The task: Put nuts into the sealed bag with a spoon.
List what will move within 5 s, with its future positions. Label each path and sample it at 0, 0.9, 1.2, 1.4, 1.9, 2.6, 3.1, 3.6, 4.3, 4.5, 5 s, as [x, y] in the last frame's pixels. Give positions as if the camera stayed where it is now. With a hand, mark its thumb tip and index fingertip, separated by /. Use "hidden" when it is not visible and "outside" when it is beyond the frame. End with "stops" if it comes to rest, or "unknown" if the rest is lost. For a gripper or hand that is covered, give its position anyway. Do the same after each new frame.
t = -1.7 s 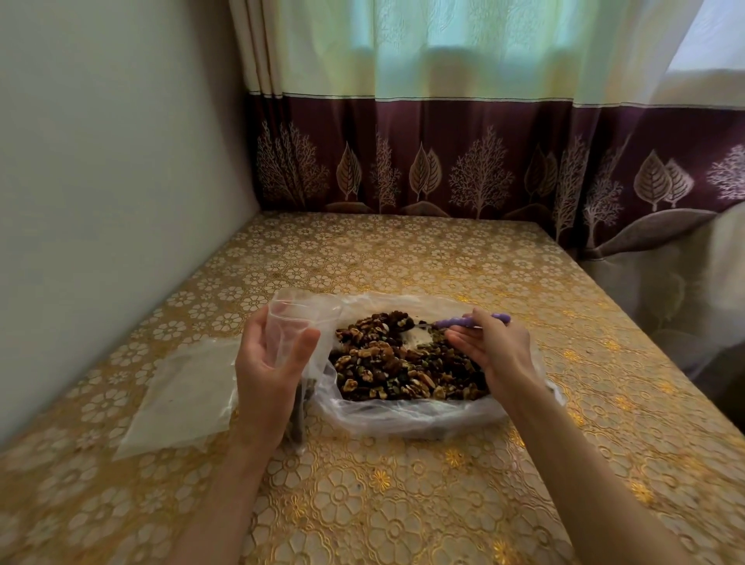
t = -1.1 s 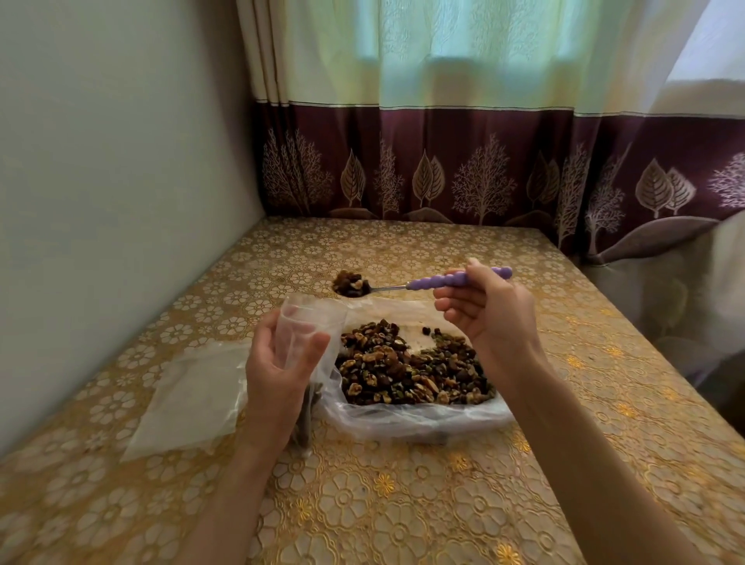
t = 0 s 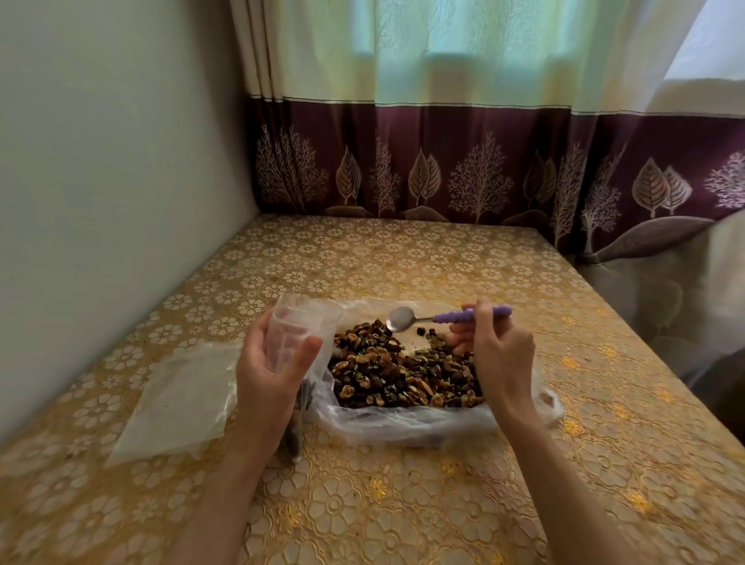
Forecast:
metal spoon with purple handle: [447, 317] [432, 338] [434, 317] [423, 293] [362, 309] [446, 324] [416, 333] [435, 315] [369, 297] [368, 301] [453, 313]
right hand: [483, 297]/[450, 316] [474, 317]/[443, 337] [482, 298]/[448, 319] [477, 266]/[441, 294] [400, 294]/[377, 295] [471, 302]/[450, 321] [448, 317]/[421, 333] [477, 299]/[448, 320] [415, 267]/[389, 289] [414, 277]/[389, 288] [491, 291]/[464, 309]

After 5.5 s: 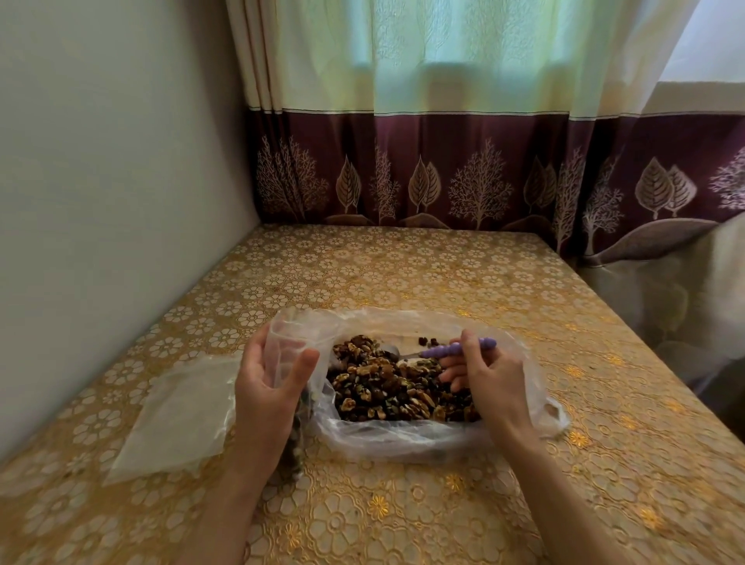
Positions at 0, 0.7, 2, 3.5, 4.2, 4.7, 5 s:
metal spoon with purple handle: [433, 352] [431, 323] [446, 337] [394, 304] [421, 300] [439, 341] [416, 350]
left hand: [317, 356]/[285, 317] [340, 357]/[308, 318] [331, 356]/[299, 316] [327, 361]/[292, 319] [322, 355]/[298, 321] stops
right hand: [464, 329]/[435, 357] [480, 302]/[449, 324] [468, 309]/[445, 331] [448, 273]/[421, 303] [471, 281]/[442, 297] [472, 311]/[450, 335] [450, 325]/[429, 349]

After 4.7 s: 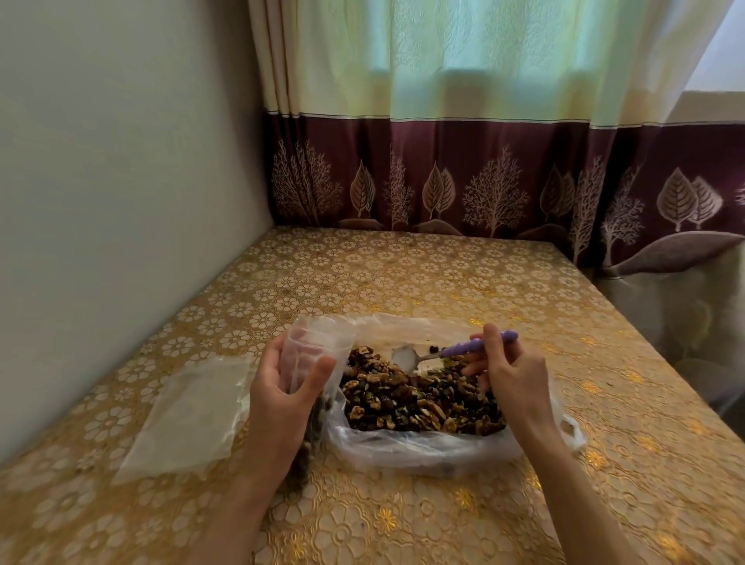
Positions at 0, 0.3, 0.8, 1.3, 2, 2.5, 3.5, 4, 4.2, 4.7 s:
metal spoon with purple handle: [452, 351] [428, 360] [438, 355] [426, 305] [394, 312] [441, 347] [427, 337] [387, 312] [382, 321] [435, 315]
left hand: [332, 361]/[311, 327] [332, 364]/[308, 325] [339, 360]/[309, 323] [332, 361]/[300, 322] [333, 358]/[299, 325] [330, 365]/[303, 320] [332, 360]/[305, 320] [326, 360]/[299, 323] [326, 360]/[299, 321] [318, 357]/[290, 322]
right hand: [487, 322]/[464, 345] [464, 334]/[442, 359] [482, 331]/[456, 352] [486, 275]/[453, 301] [445, 287]/[421, 304] [473, 321]/[451, 343] [476, 317]/[449, 335] [443, 280]/[417, 308] [434, 292]/[408, 308] [492, 287]/[463, 309]

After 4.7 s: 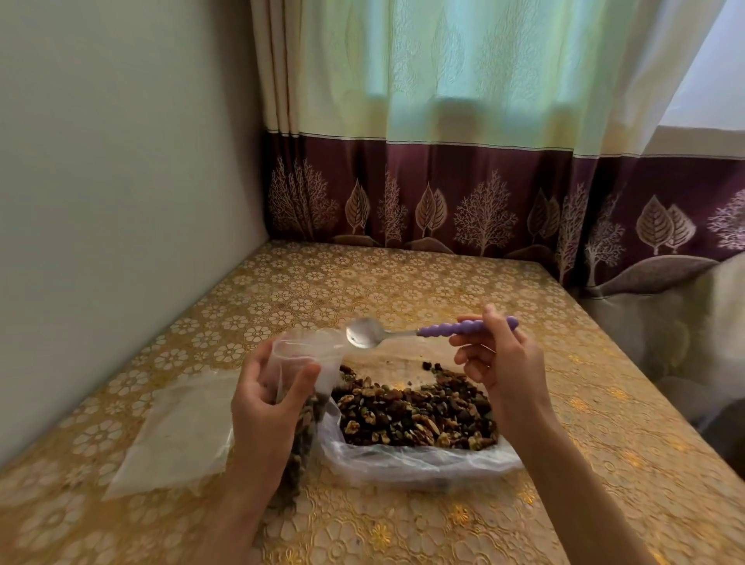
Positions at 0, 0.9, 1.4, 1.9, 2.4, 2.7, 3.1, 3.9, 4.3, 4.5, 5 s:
metal spoon with purple handle: [431, 331] [444, 363] [427, 377] [436, 357] [386, 320] [373, 326] [439, 341] [421, 383] [418, 383] [423, 379] [425, 319]
left hand: [317, 371]/[290, 336] [324, 373]/[312, 366] [331, 378]/[320, 358] [332, 374]/[322, 360] [323, 372]/[312, 355] [324, 375]/[312, 364] [327, 375]/[316, 357] [331, 375]/[313, 352] [332, 374]/[314, 350] [334, 370]/[316, 353] [328, 375]/[316, 353]
right hand: [486, 306]/[458, 326] [479, 336]/[458, 353] [462, 344]/[440, 371] [481, 331]/[459, 351] [435, 283]/[410, 312] [422, 300]/[400, 311] [484, 318]/[458, 333] [452, 365]/[435, 379] [455, 364]/[432, 388] [464, 361]/[442, 377] [475, 300]/[450, 321]

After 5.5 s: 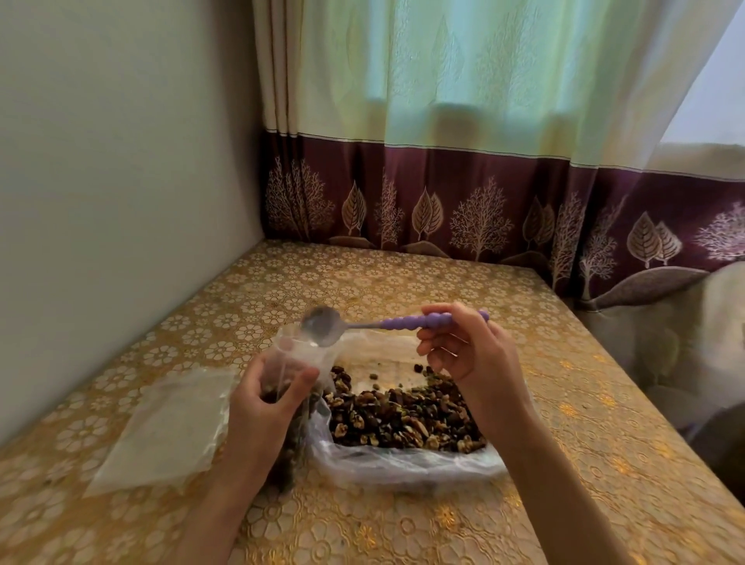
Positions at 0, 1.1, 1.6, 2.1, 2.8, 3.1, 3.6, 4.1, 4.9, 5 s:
metal spoon with purple handle: [395, 324] [436, 382] [443, 341] [381, 319] [451, 360] [437, 379] [427, 393] [441, 361] [420, 352] [437, 353]
small clear zip bag with nuts: [291, 402] [296, 404] [300, 405] [296, 406] [299, 408] [301, 405] [305, 408] [309, 410] [306, 407] [306, 405]
left hand: [319, 372]/[305, 360] [322, 376]/[312, 360] [340, 386]/[312, 358] [334, 389]/[305, 356] [335, 390]/[310, 356] [334, 388]/[311, 357] [341, 395]/[316, 361] [351, 403]/[325, 358] [347, 393]/[318, 352] [342, 386]/[311, 350]
right hand: [443, 302]/[420, 315] [478, 348]/[456, 371] [499, 312]/[472, 337] [430, 274]/[405, 308] [497, 337]/[471, 354] [475, 351]/[454, 369] [467, 364]/[445, 389] [492, 349]/[467, 363] [479, 351]/[447, 350] [494, 349]/[463, 351]

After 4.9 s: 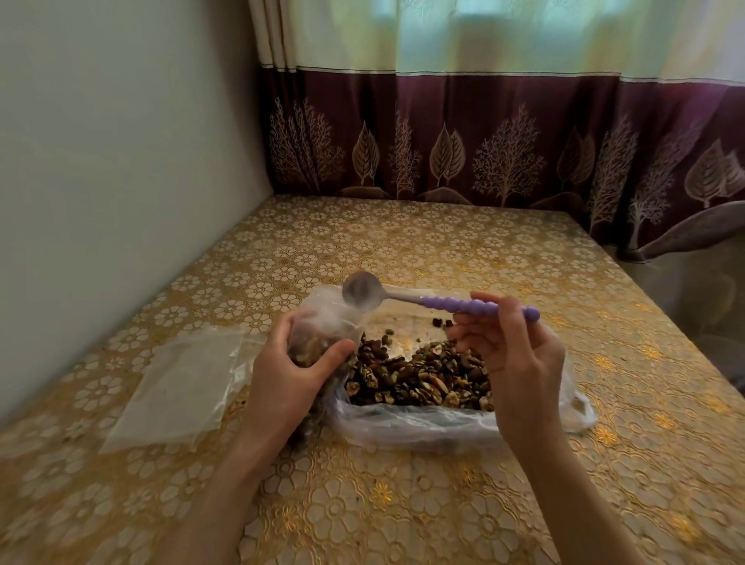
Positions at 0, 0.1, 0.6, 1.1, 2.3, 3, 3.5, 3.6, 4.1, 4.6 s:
metal spoon with purple handle: [436, 303] [456, 303] [484, 319] [493, 334] [422, 274] [468, 285] [464, 337] [454, 340] [452, 346] [464, 316]
left hand: [356, 349]/[324, 307] [349, 341]/[316, 304] [334, 334]/[302, 303] [334, 334]/[300, 300] [348, 346]/[312, 298] [341, 339]/[324, 313] [340, 340]/[327, 321] [340, 341]/[327, 321] [344, 341]/[331, 326] [350, 344]/[327, 311]
right hand: [505, 299]/[468, 300] [523, 296]/[486, 300] [534, 296]/[514, 310] [543, 298]/[523, 321] [489, 229]/[458, 261] [534, 268]/[505, 277] [511, 302]/[485, 329] [500, 305]/[478, 332] [496, 309]/[473, 336] [529, 288]/[496, 309]

